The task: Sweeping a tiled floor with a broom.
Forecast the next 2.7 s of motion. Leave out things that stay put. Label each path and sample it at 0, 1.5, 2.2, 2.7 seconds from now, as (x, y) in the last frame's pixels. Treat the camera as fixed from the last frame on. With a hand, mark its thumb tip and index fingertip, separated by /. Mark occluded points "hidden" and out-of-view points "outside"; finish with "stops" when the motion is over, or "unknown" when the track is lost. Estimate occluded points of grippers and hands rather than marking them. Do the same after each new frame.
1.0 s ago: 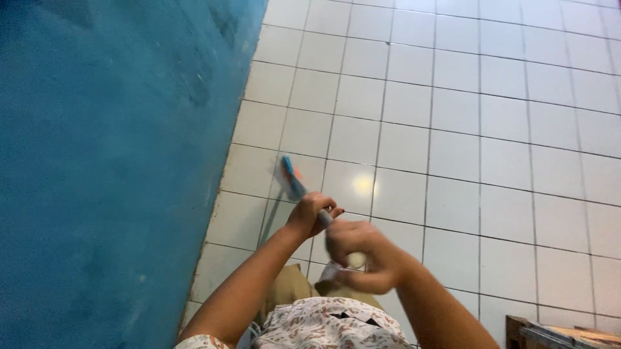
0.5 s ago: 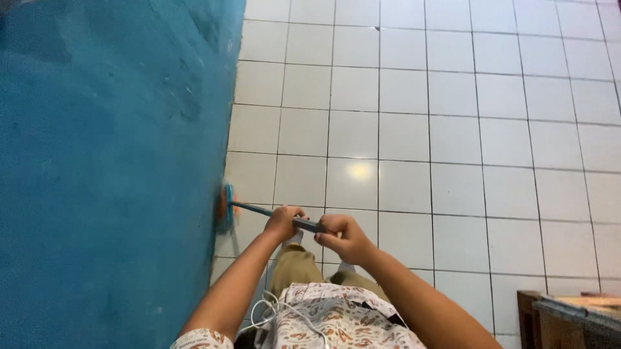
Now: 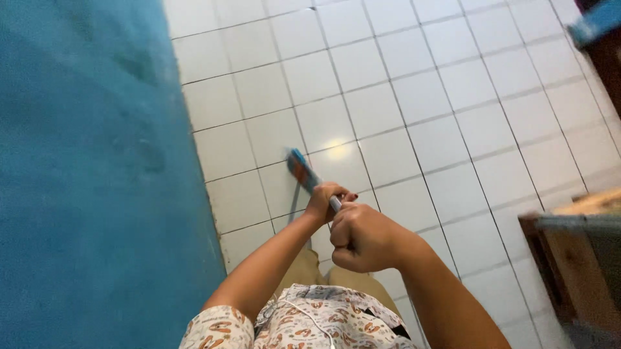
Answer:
broom with blue head and silver handle: (318, 186) (474, 234) (556, 305) (461, 189)
left hand: (352, 195)/(347, 198) (483, 253)/(463, 251) (529, 318)/(515, 310) (441, 218)/(444, 212)
right hand: (345, 251)/(364, 244) outside outside (533, 271)/(531, 277)

